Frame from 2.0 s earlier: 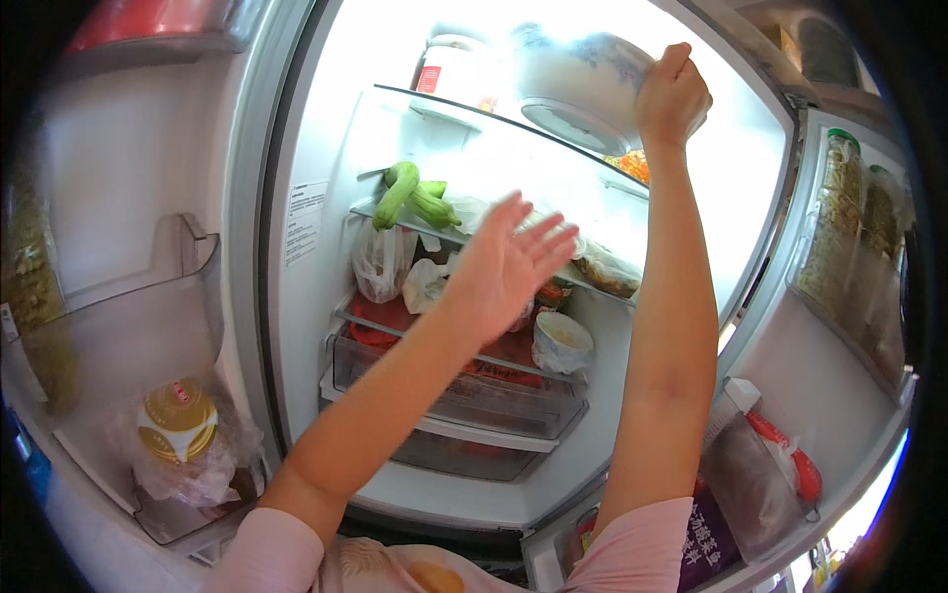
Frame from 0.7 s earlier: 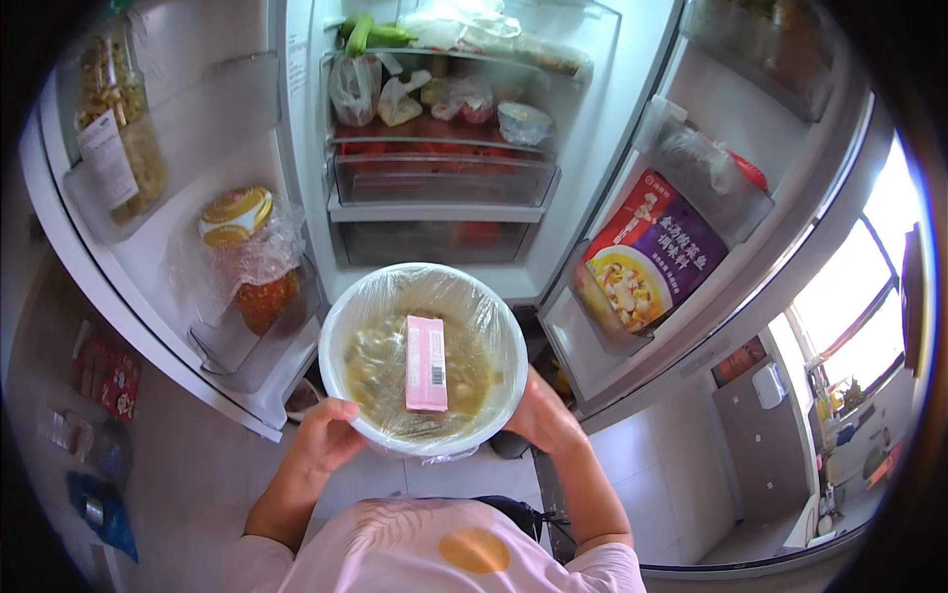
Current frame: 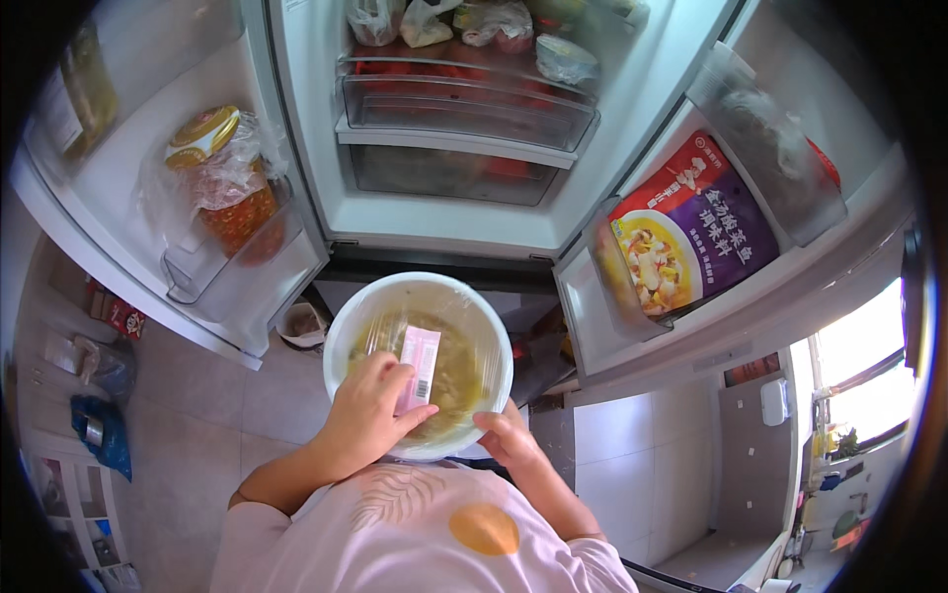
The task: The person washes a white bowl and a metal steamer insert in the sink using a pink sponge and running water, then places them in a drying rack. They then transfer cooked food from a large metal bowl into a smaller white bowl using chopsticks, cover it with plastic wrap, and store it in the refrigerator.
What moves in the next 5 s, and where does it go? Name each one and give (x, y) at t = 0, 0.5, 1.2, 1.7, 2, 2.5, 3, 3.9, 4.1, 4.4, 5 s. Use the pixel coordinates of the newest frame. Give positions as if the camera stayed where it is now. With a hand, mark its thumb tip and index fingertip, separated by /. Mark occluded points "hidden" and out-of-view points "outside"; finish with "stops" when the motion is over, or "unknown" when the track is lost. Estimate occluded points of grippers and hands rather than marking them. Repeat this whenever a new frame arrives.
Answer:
large white bowl of soup: (419, 363) (452, 379) (530, 419) (568, 439) (598, 457) (633, 501) (634, 491) (612, 472) (595, 469) (587, 470) (665, 474)
small pink packet: (419, 369) (451, 386) (525, 426) (559, 444) (588, 463) (624, 505) (626, 495) (626, 484) (604, 483) (644, 369) (660, 288)
grey refrigerator door with jars: (156, 156) (160, 152) (238, 131) (368, 54) (407, 49) (437, 138) stops
grey refrigerator door with red note: (726, 178) (726, 178) (726, 178) (726, 178) (726, 178) (686, 230) (614, 174) (640, 194) stops
clear plastic wrap: (422, 360) (452, 376) (531, 416) (569, 436) (599, 455) (634, 500) (635, 490) (615, 471) (598, 468) (588, 469) (666, 473)
left hand: (414, 397)/(408, 383) (123, 301)/(134, 283) (261, 331)/(238, 325) (455, 203)/(441, 203) (462, 185)/(454, 185) (640, 375)/(658, 360) (546, 379)/(562, 371) (618, 494)/(639, 500) (600, 499)/(621, 506) (663, 378)/(666, 372) (669, 287)/(664, 277)
right hand: (475, 417)/(467, 378) (510, 428)/(492, 397) (572, 475)/(562, 445) (588, 501)/(584, 470) (602, 523)/(602, 494) (622, 562)/(628, 538) (628, 554)/(635, 527) (626, 535)/(622, 501) (614, 534)/(609, 499) (599, 535)/(597, 503) (667, 525)/(667, 501)

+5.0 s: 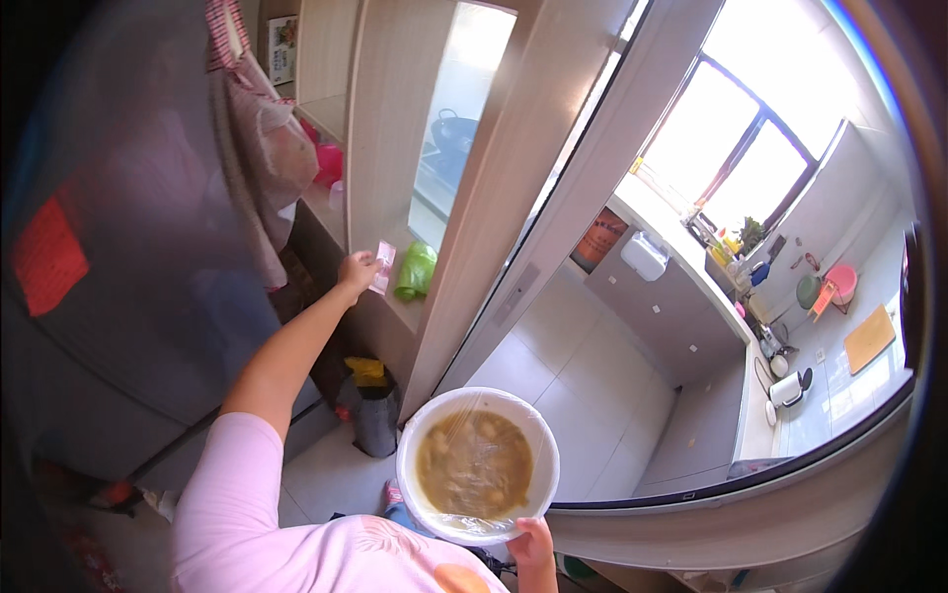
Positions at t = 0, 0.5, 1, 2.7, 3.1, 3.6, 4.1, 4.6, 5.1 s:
large white bowl of soup: (478, 466) (475, 430) (347, 502) (598, 371) (671, 318) (698, 276) (693, 255) stops
small pink packet: (381, 267) (394, 248) (394, 248) hidden hidden hidden hidden hidden hidden
clear plastic wrap: (478, 464) (473, 434) (360, 494) (585, 380) (661, 329) (691, 284) (687, 261) stops
left hand: (380, 263)/(372, 256) (414, 395)/(417, 384) (294, 522)/(313, 498) (546, 385)/(550, 387) (635, 320)/(636, 326) (676, 283)/(676, 285) (675, 260)/(674, 261) (676, 260)/(673, 260) (682, 264)/(679, 266)
right hand: (520, 518)/(511, 486) (523, 485)/(509, 458) (443, 533)/(423, 501) (598, 426)/(590, 411) (669, 363)/(661, 354) (702, 307)/(693, 303) (697, 279)/(689, 276) stops

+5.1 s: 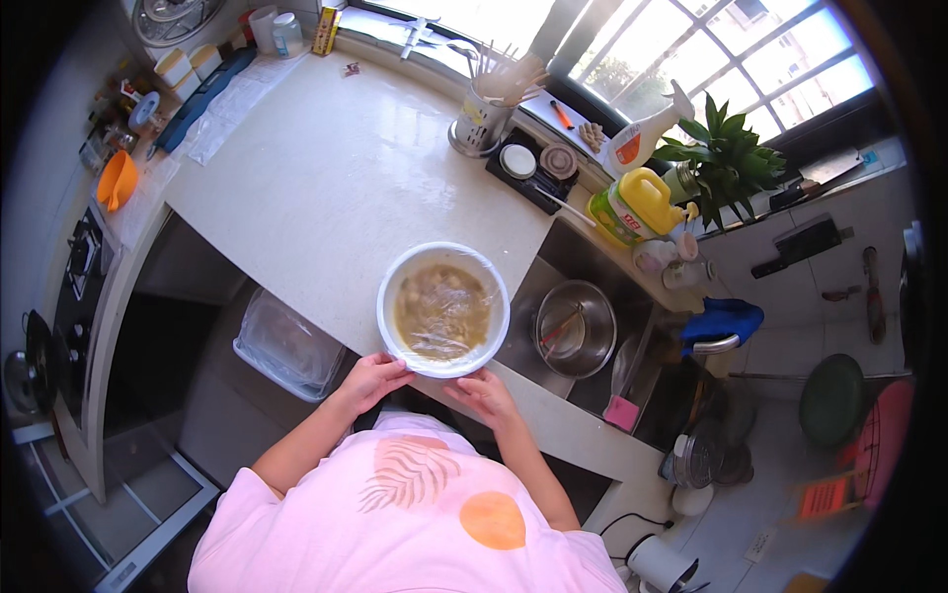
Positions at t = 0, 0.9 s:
left hand: (402, 362)/(405, 356) (402, 311)/(406, 301)
right hand: (461, 379)/(459, 362) (493, 316)/(486, 308)

